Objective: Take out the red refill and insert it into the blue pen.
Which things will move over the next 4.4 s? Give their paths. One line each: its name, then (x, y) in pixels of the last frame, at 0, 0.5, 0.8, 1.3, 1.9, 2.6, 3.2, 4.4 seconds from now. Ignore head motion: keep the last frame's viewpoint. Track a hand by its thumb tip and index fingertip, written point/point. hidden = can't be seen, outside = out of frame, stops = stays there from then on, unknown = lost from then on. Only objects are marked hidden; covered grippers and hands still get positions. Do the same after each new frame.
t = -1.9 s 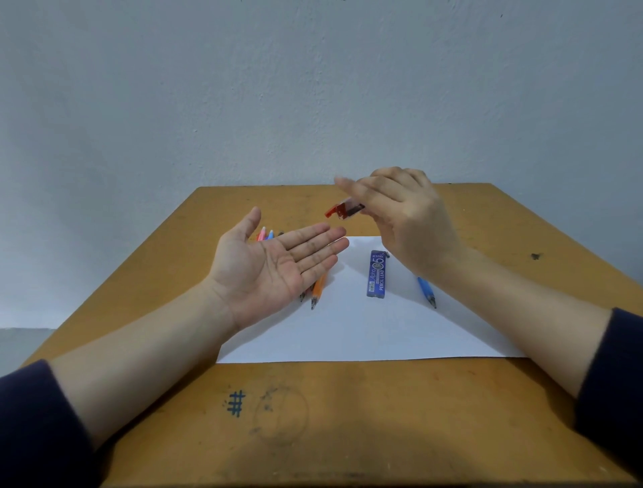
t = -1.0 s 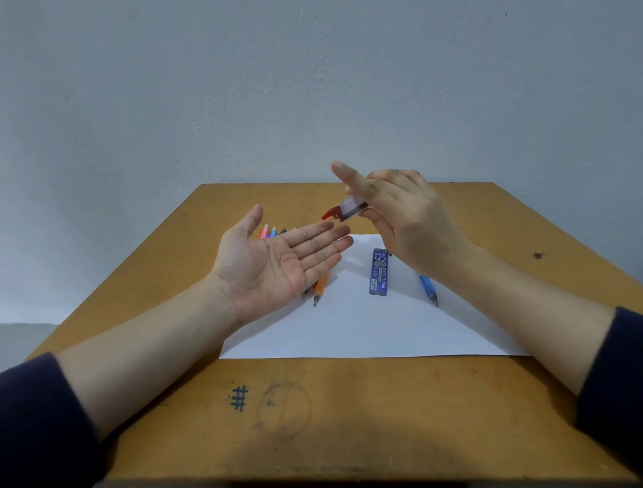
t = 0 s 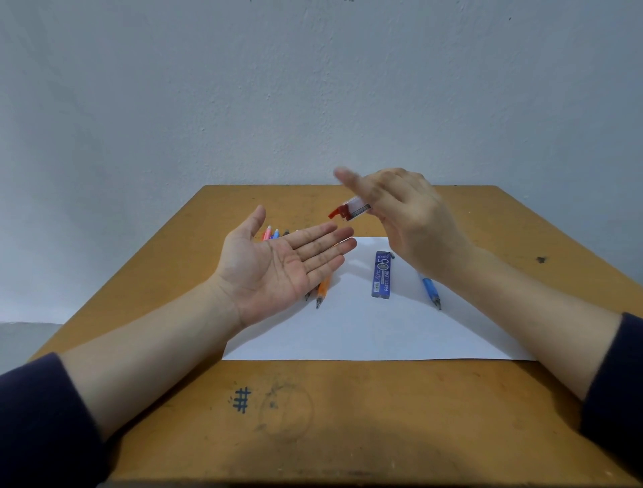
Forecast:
red lead refill case: (359, 206) (356, 216) (356, 212) (355, 211) (355, 211) (359, 207) (360, 209) (347, 220)
left hand: (271, 204)/(341, 230) (271, 205)/(341, 230) (269, 203)/(341, 230) (270, 204)/(341, 230) (271, 206)/(342, 231) (271, 206)/(343, 232) (271, 204)/(343, 232) (268, 210)/(328, 235)
right hand: (383, 194)/(346, 167) (388, 197)/(344, 186) (378, 195)/(348, 173) (371, 199)/(342, 174) (370, 197)/(342, 178) (371, 195)/(346, 170) (375, 196)/(354, 164) (372, 203)/(341, 197)

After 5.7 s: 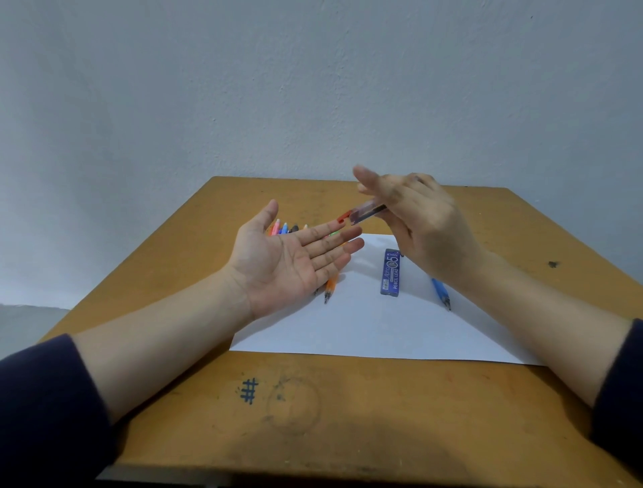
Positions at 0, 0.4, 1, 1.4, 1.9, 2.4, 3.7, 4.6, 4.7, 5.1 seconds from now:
red lead refill case: (369, 209) (360, 219) (363, 215) (363, 215) (350, 221) (342, 221) (341, 221) (349, 210) stops
left hand: (281, 200)/(346, 229) (281, 200)/(348, 228) (281, 200)/(347, 227) (284, 199)/(347, 226) (337, 236)/(344, 231) (336, 237)/(339, 233) (335, 233)/(337, 222) (333, 225)/(334, 220) (331, 223)/(329, 218) (329, 219)/(328, 209)
right hand: (382, 197)/(357, 175) (385, 198)/(355, 189) (390, 201)/(351, 183) (392, 200)/(352, 189) (381, 206)/(341, 198) (373, 206)/(335, 194) (371, 206)/(335, 194) (370, 207)/(347, 184) (369, 209)/(346, 184) (362, 214)/(346, 186)

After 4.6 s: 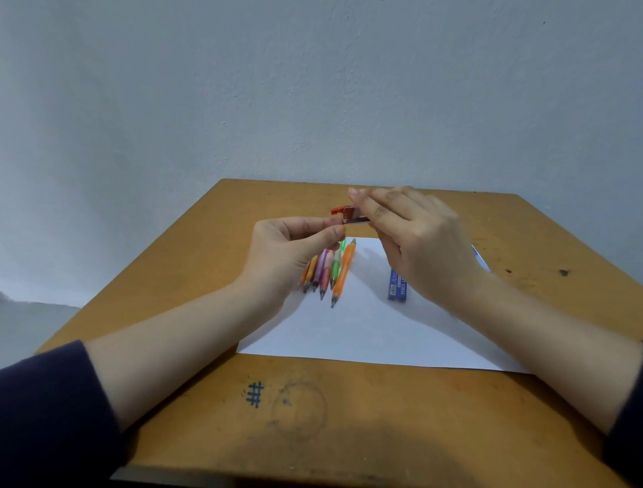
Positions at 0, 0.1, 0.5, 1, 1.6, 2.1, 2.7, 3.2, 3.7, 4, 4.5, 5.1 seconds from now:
red lead refill case: (358, 214) (357, 215) (356, 216) (357, 213) (378, 202) (374, 205) (372, 211) (369, 214) (370, 210) (364, 215) (357, 220) (361, 217)
left hand: (342, 229)/(342, 225) (339, 227)/(337, 222) (337, 223)/(336, 213) (335, 221)/(334, 217) (311, 223)/(340, 230) (300, 198)/(357, 225) (299, 199)/(358, 231) (296, 199)/(357, 231) (328, 220)/(355, 226) (340, 236)/(355, 239) (342, 240)/(353, 244) (335, 238)/(340, 243)
right hand: (378, 212)/(356, 188) (377, 213)/(355, 188) (371, 219)/(354, 191) (370, 221)/(355, 187) (380, 203)/(379, 140) (385, 207)/(371, 164) (389, 204)/(368, 182) (396, 201)/(367, 184) (395, 201)/(368, 185) (393, 206)/(364, 193) (384, 213)/(357, 200) (390, 206)/(362, 196)

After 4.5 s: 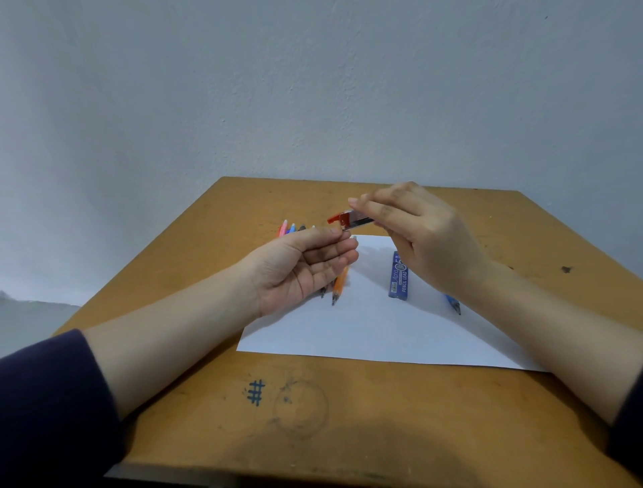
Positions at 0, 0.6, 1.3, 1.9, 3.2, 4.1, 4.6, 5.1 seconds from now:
red lead refill case: (358, 217) (362, 214) (365, 212) (369, 208) (377, 204) (397, 203) (388, 206) (384, 214)
thin pencil lead: hidden (342, 228) (344, 225) (343, 220) (336, 206) hidden hidden hidden
left hand: (343, 237)/(354, 241) (336, 235)/(341, 240) (335, 229)/(336, 234) (333, 226)/(338, 230) (320, 210)/(324, 206) (303, 200)/(311, 202) (324, 218)/(324, 212) (327, 223)/(330, 209)
right hand: (385, 210)/(358, 197) (391, 204)/(363, 194) (390, 202)/(366, 190) (395, 201)/(371, 186) (388, 212)/(371, 183) (392, 217)/(384, 172) (376, 219)/(394, 152) (372, 227)/(381, 169)

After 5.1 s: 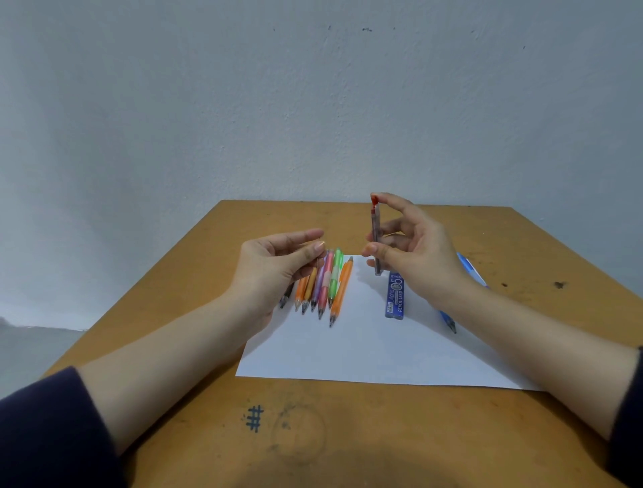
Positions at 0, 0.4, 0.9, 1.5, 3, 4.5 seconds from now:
red lead refill case: (377, 236) (376, 239) (374, 260) (368, 292) stops
blue mechanical pencil: (445, 317) (445, 317) (445, 317) (445, 317) (408, 248) (380, 254)
left hand: (322, 246)/(325, 232) (321, 247)/(325, 232) (323, 246)/(322, 229) (325, 248)/(324, 238) (324, 247)/(328, 240) (332, 255)/(332, 248)
right hand: (366, 249)/(372, 193) (369, 245)/(368, 199) (373, 259)/(363, 225) (367, 288)/(360, 265) (406, 255)/(389, 240) (379, 252)/(359, 241)

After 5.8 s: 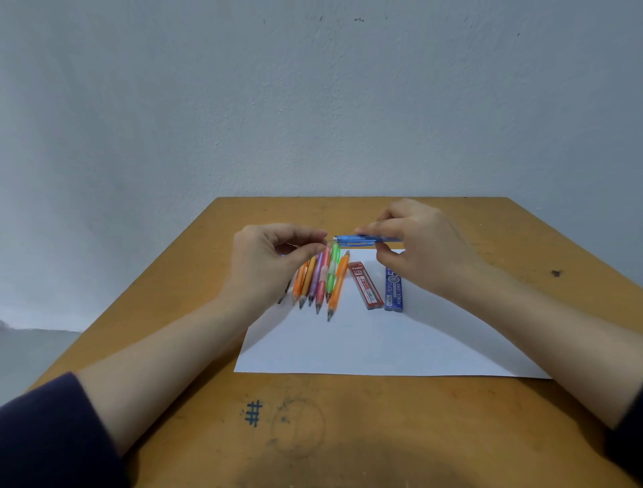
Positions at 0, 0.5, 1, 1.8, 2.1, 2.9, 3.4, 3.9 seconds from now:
blue mechanical pencil: (380, 239) (382, 236) (379, 238) (378, 240) (379, 240) (376, 241) (376, 244) (352, 255)
thin pencil lead: hidden (326, 235) (327, 237) (327, 239) (328, 240) (327, 241) (321, 216) (314, 192)
left hand: (322, 244)/(329, 233) (318, 238)/(321, 226) (319, 240)/(322, 226) (320, 243)/(324, 228) (321, 243)/(325, 230) (324, 246)/(328, 233) (328, 243)/(308, 184) (329, 238)/(317, 204)
right hand: (378, 240)/(358, 229) (382, 237)/(361, 224) (378, 238)/(359, 226) (379, 239)/(358, 228) (379, 239)/(358, 228) (375, 240)/(355, 229) (371, 245)/(351, 233) (345, 256)/(335, 229)

